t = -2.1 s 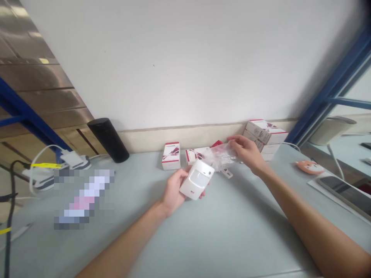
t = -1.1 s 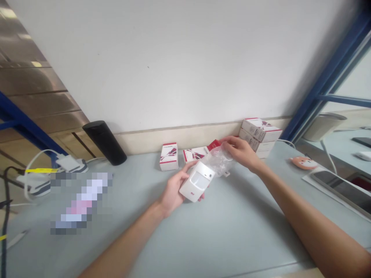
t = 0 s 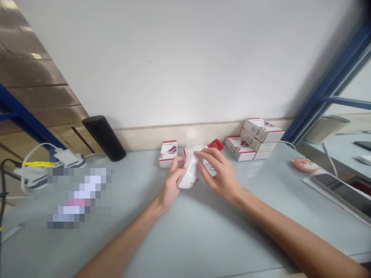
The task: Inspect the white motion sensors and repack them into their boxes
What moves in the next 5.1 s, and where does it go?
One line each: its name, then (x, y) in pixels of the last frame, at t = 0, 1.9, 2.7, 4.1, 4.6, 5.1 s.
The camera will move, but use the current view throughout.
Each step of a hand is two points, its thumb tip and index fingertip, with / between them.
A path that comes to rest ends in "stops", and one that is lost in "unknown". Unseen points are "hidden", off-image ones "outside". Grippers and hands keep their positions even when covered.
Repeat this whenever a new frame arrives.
white motion sensor: (189, 170) (240, 115) (247, 118) (249, 126) (197, 166) (197, 170)
clear plastic bag: (194, 150) (286, 101) (306, 99) (292, 108) (196, 145) (204, 163)
left hand: (187, 168)/(187, 163) (279, 207)/(269, 203) (281, 228)/(272, 196) unknown
right hand: (202, 165)/(194, 156) (268, 101)/(251, 116) (275, 104)/(265, 125) (267, 111)/(262, 126) (194, 165)/(191, 155) (207, 181)/(200, 167)

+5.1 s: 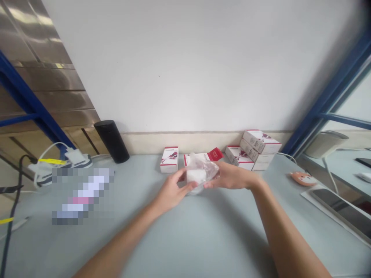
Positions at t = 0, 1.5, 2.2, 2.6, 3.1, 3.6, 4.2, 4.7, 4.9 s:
white motion sensor: (196, 176) (192, 170) (183, 167) (187, 171) (200, 174) (193, 177) (191, 164) (188, 178) (188, 188)
clear plastic bag: (202, 170) (191, 166) (188, 168) (189, 170) (202, 174) (194, 177) (194, 165) (189, 179) (188, 187)
left hand: (197, 181)/(195, 172) (195, 179)/(196, 172) (186, 168)/(189, 161) (193, 174)/(193, 163) (195, 189)/(195, 168) (186, 167)/(191, 174) (187, 170)/(189, 174) (178, 162)/(182, 172) (179, 163)/(185, 174)
right hand: (204, 188)/(198, 174) (201, 187)/(194, 173) (207, 165)/(204, 163) (203, 169)/(207, 172) (213, 165)/(218, 168) (208, 169)/(211, 176) (209, 167)/(214, 175) (199, 188)/(208, 182) (201, 213)/(192, 171)

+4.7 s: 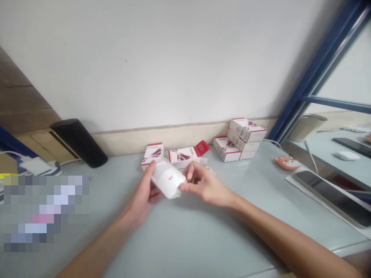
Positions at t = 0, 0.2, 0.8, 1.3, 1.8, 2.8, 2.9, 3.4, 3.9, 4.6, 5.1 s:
white motion sensor: (168, 179) (169, 190) (227, 128) (192, 148) (183, 153) (181, 170) (178, 170) (175, 167) hidden hidden hidden
clear plastic bag: (169, 180) (169, 189) (227, 126) (192, 144) (183, 148) (182, 169) (180, 168) (176, 165) hidden hidden hidden
red and white sensor box: (184, 157) (184, 157) (192, 155) (181, 196) (179, 198) (179, 185) (179, 185) (177, 179) (174, 185) (178, 183) (180, 182)
small white mounting bracket: hidden (208, 171) (208, 171) hidden hidden hidden hidden (206, 170) (164, 169) (174, 173) (175, 172)
left hand: (157, 163)/(164, 172) (157, 164)/(168, 174) (196, 157)/(192, 144) (173, 177)/(182, 172) (168, 172)/(187, 181) (168, 174)/(176, 168) (167, 173)/(173, 165) (173, 179)/(161, 163) (173, 184)/(158, 176) (170, 184)/(165, 165) (171, 186)/(169, 165)
right hand: (179, 190)/(190, 181) (181, 218)/(172, 170) (222, 136)/(234, 119) (194, 171)/(199, 143) (195, 169)/(194, 157) (191, 169)/(189, 149) (187, 172)/(187, 151) (211, 173)/(208, 166) (178, 172)/(168, 166) (195, 154)/(189, 152) (202, 157)/(199, 156)

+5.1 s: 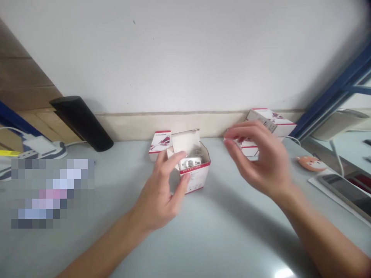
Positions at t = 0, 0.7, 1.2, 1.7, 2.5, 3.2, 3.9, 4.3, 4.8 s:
red and white sensor box: (194, 175) (198, 170) (195, 172) (193, 176) (192, 177) (193, 177) (181, 161) (189, 152) (176, 144)
small white mounting bracket: (191, 163) (200, 168) (198, 167) hidden hidden hidden hidden hidden hidden
left hand: (184, 177)/(185, 154) (186, 187)/(201, 170) (186, 184)/(197, 168) (183, 177)/(194, 163) (184, 176)/(185, 155) (184, 176)/(190, 160) (161, 148)/(161, 144) (163, 159)/(167, 146) (158, 158)/(164, 145)
right hand: (225, 148)/(222, 146) (214, 161)/(213, 166) (208, 157)/(207, 149) (208, 156)/(207, 152) (206, 161)/(205, 162) (206, 167)/(207, 169) (188, 183)/(191, 146) (197, 163)/(190, 156) (185, 155)/(175, 151)

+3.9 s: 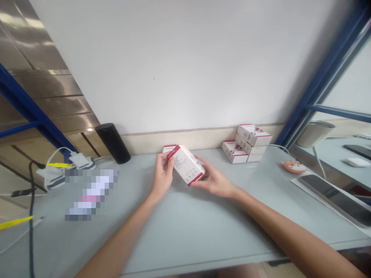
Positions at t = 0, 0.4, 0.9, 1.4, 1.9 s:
red and white sensor box: (187, 165) (192, 160) (182, 154) stops
left hand: (172, 157)/(171, 154) (172, 166)/(175, 156) (169, 165)/(173, 155) (173, 167)/(177, 155) (173, 166)/(177, 155)
right hand: (192, 181)/(194, 154) (199, 168)/(193, 163) (189, 163)/(182, 159) (224, 180)/(224, 176) (206, 169)/(202, 161)

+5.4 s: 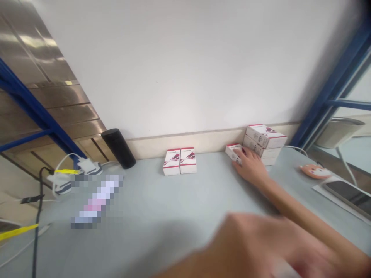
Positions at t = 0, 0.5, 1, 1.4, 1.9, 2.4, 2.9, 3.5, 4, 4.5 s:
red and white sensor box: (235, 153) (208, 170) (210, 177) (216, 185) (202, 178) (200, 177) (198, 171) (200, 175) (200, 170) (203, 172)
small white mounting bracket: hidden hidden hidden hidden (203, 183) (205, 180) (197, 170) (207, 174) (224, 168) hidden
right hand: (235, 160)/(234, 150) (219, 161)/(210, 159) (213, 186)/(213, 170) (221, 160)/(221, 173) (215, 187)/(207, 178) (220, 175)/(212, 170) (210, 182)/(203, 167) (216, 168)/(212, 167) (224, 167)/(220, 163) (218, 170)/(218, 165)

